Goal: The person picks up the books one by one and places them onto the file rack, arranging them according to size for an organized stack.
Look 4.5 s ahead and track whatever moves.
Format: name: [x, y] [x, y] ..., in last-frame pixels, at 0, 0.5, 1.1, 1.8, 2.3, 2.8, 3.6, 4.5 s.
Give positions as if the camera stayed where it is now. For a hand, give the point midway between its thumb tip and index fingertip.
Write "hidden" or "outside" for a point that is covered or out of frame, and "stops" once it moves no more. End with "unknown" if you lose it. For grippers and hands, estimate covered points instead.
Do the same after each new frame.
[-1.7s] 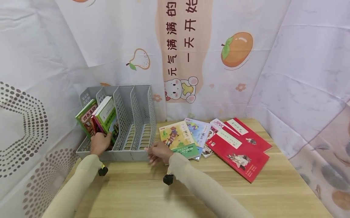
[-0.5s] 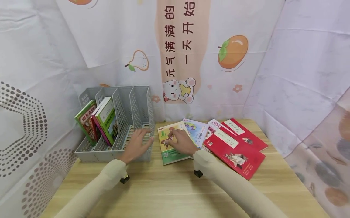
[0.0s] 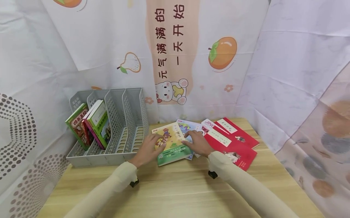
large red book with cream title strip: [231, 148] [230, 148] [224, 151] [225, 150] [225, 151] [227, 150] [229, 148] [203, 140]
left hand: [168, 142] [183, 147] [200, 156] [206, 162] [207, 164] [204, 163] [200, 164] [206, 157]
right hand: [186, 141] [203, 140] [224, 140] [248, 147] [249, 151] unknown

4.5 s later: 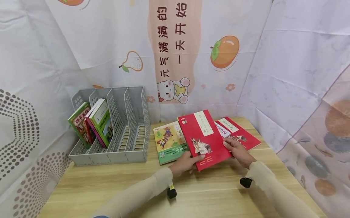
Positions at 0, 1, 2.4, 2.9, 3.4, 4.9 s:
large red book with cream title strip: [205, 139] [178, 132] [133, 120] [117, 120] [111, 121] [129, 114]
left hand: [207, 156] [179, 152] [141, 142] [126, 146] [119, 148] [134, 134]
right hand: [226, 142] [202, 143] [176, 151] [166, 158] [151, 156] [144, 155]

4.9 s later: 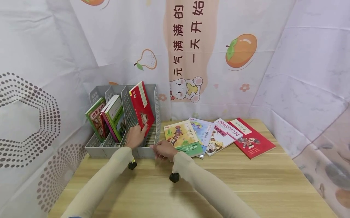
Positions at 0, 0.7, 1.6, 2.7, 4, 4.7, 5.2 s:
left hand: [146, 131] [148, 131] [148, 127] [173, 137] [185, 148] stops
right hand: [155, 151] [155, 151] [156, 150] [190, 143] [204, 155] [201, 152] [197, 155]

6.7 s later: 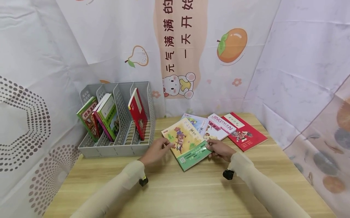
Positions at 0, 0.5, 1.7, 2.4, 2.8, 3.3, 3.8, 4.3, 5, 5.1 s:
yellow book with green band: [186, 143] [189, 127] [176, 119] [161, 117] [151, 117] [137, 116] [124, 119] [115, 120] [100, 120] [102, 119]
left hand: [175, 147] [180, 147] [178, 143] [165, 141] [157, 139] [147, 138] [135, 138] [130, 144] [117, 142] [116, 143]
right hand: [210, 148] [210, 138] [197, 144] [181, 148] [173, 147] [161, 147] [151, 147] stops

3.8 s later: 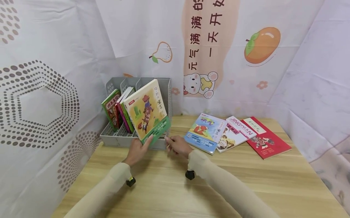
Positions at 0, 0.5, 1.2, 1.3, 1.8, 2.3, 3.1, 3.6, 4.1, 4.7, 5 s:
yellow book with green band: [147, 113] [139, 114] [125, 112] [127, 112] [138, 107] [141, 106] [144, 107] [145, 107] [151, 112] stops
light blue picture book: [206, 133] [206, 133] [206, 133] [206, 133] [206, 133] [206, 133] [206, 133] [206, 133] [206, 133] [206, 133] [213, 133]
left hand: [155, 133] [149, 138] [136, 135] [136, 135] [138, 130] [141, 126] [144, 123] [145, 124] [152, 124] [171, 127] [180, 129]
right hand: [168, 143] [167, 143] [167, 144] [167, 143] [167, 144] [168, 145] [168, 144] [168, 143] [180, 141] [201, 141] [210, 143]

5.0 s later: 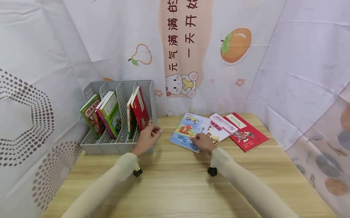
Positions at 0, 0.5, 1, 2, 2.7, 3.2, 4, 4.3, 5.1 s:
light blue picture book: [190, 131] [192, 131] [193, 132] [193, 131] [192, 130] [193, 121] [188, 122] [186, 122] [169, 117]
left hand: [164, 130] [179, 134] [189, 139] [189, 142] [185, 142] [176, 136] [185, 140] [184, 141] [170, 138]
right hand: [195, 142] [206, 144] [205, 147] [196, 149] [203, 142] [206, 137] [202, 138] [202, 143] [192, 142]

